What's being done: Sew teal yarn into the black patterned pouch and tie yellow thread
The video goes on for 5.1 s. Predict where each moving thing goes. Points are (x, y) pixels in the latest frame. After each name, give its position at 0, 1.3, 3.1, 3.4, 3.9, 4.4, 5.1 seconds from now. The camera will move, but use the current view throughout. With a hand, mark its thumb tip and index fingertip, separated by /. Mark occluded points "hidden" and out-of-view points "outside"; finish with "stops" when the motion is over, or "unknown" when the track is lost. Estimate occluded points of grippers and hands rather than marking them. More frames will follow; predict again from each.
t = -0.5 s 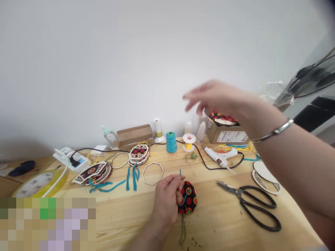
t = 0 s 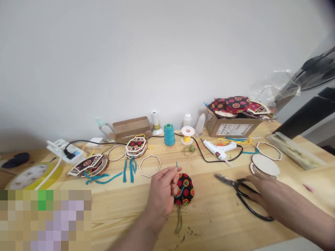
black-handled scissors: (241, 190) (217, 189) hidden (254, 192) stops
teal yarn strand: (178, 176) (182, 184) (170, 166) (181, 172) (178, 175) (181, 175) (173, 169)
left hand: (179, 167)/(181, 169) (183, 170)/(187, 175) (169, 168)/(171, 171) (181, 170)/(185, 178) (179, 171)/(179, 181) (181, 173)/(184, 181) (176, 169)/(177, 172)
right hand: (250, 187)/(243, 182) (208, 198)/(220, 202) unknown

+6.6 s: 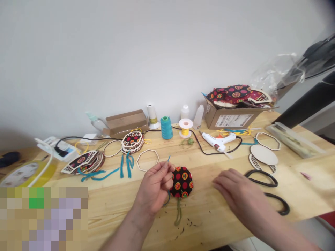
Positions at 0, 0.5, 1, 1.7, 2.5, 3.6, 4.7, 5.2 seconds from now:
black-handled scissors: (256, 183) (278, 173) (258, 175) stops
teal yarn strand: (169, 160) (168, 160) (169, 161) (170, 162) (168, 160) (173, 163) (176, 165) (179, 167)
left hand: (172, 165)/(170, 168) (172, 165)/(169, 168) (171, 164)/(172, 168) (174, 164)/(177, 166) (171, 163)/(170, 167) (176, 164)/(178, 170) (177, 167)/(179, 175) (178, 169)/(181, 177)
right hand: (221, 184)/(215, 188) (236, 169)/(232, 171) (180, 162)/(183, 167) (179, 179)/(177, 182) (181, 183)/(178, 186) (177, 177)/(180, 181) (179, 169)/(175, 168) (179, 162)/(182, 164)

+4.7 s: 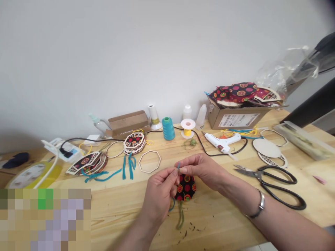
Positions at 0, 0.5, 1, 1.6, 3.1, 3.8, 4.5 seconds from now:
teal yarn strand: (178, 168) (181, 170) (192, 167) (183, 174) (178, 185) (174, 211) (173, 208)
left hand: (179, 170)/(181, 178) (180, 171)/(183, 180) (177, 171)/(182, 173) (185, 175)/(192, 183) (186, 175)/(184, 181) (176, 173)/(178, 176) (174, 169)/(175, 172)
right hand: (181, 172)/(177, 171) (181, 164)/(185, 166) (208, 142)/(213, 148) (182, 157)/(183, 160) (174, 250)/(172, 249) (189, 161)/(188, 165) unknown

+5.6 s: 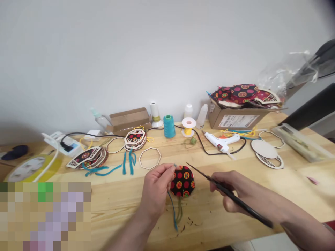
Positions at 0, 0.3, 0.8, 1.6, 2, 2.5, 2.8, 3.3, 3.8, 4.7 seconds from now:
black-handled scissors: (228, 192) (214, 182) (204, 180) (216, 194) (229, 190) (250, 182) stops
teal yarn strand: (172, 201) (171, 200) (173, 201) (172, 198) (174, 197) (177, 200) (178, 201) (176, 197) (171, 188) (168, 184)
left hand: (176, 167)/(179, 169) (176, 167)/(180, 171) (179, 170)/(183, 174) (172, 163)/(173, 165) (155, 156)/(176, 161) (157, 160)/(176, 157) (165, 161)/(180, 157) (182, 170)/(186, 169) (173, 164)/(175, 167) (169, 160)/(172, 160)
right hand: (217, 206)/(218, 195) (203, 191)/(212, 195) (194, 191)/(208, 192) (218, 209)/(225, 208) unknown

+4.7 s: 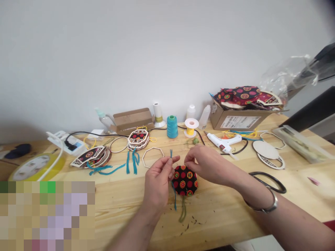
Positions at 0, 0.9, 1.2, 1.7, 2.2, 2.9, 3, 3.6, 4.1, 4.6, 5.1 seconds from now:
teal yarn strand: (173, 183) (174, 185) (175, 185) (175, 185) (175, 185) (177, 189) (177, 189) (178, 188) stops
left hand: (174, 159)/(176, 159) (174, 159)/(176, 161) (175, 159)/(178, 160) (174, 159)/(176, 160) (175, 159)/(178, 161) (180, 163)/(182, 167) (180, 163)/(183, 167) (178, 161)/(180, 166) (177, 161)/(179, 166) (182, 164)/(186, 168) (180, 164)/(183, 169)
right hand: (189, 163)/(189, 170) (191, 174)/(194, 177) (191, 172)/(193, 178) (189, 170)/(193, 175) (188, 167)/(191, 175) (184, 157)/(185, 162) (184, 156)/(186, 162) (189, 142)/(190, 152) (180, 160)/(180, 161) (183, 158)/(184, 160) (186, 149)/(187, 158)

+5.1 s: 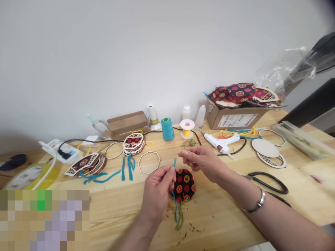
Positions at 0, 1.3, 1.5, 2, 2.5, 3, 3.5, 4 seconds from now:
teal yarn strand: (174, 193) (178, 166) (178, 161) (176, 176) (175, 187) (174, 189) (178, 194) (181, 193)
left hand: (175, 169)/(178, 174) (175, 169)/(180, 168) (169, 166)/(168, 156) (179, 169)/(182, 182) (173, 166)/(178, 170) (170, 165)/(172, 171) (175, 169)/(177, 177) (177, 169)/(179, 175)
right hand: (180, 153)/(182, 162) (183, 155)/(184, 159) (187, 151)/(190, 155) (182, 187)/(183, 190) (187, 221)/(182, 231) (179, 199)/(173, 200) (180, 168)/(163, 169) (181, 168)/(179, 174)

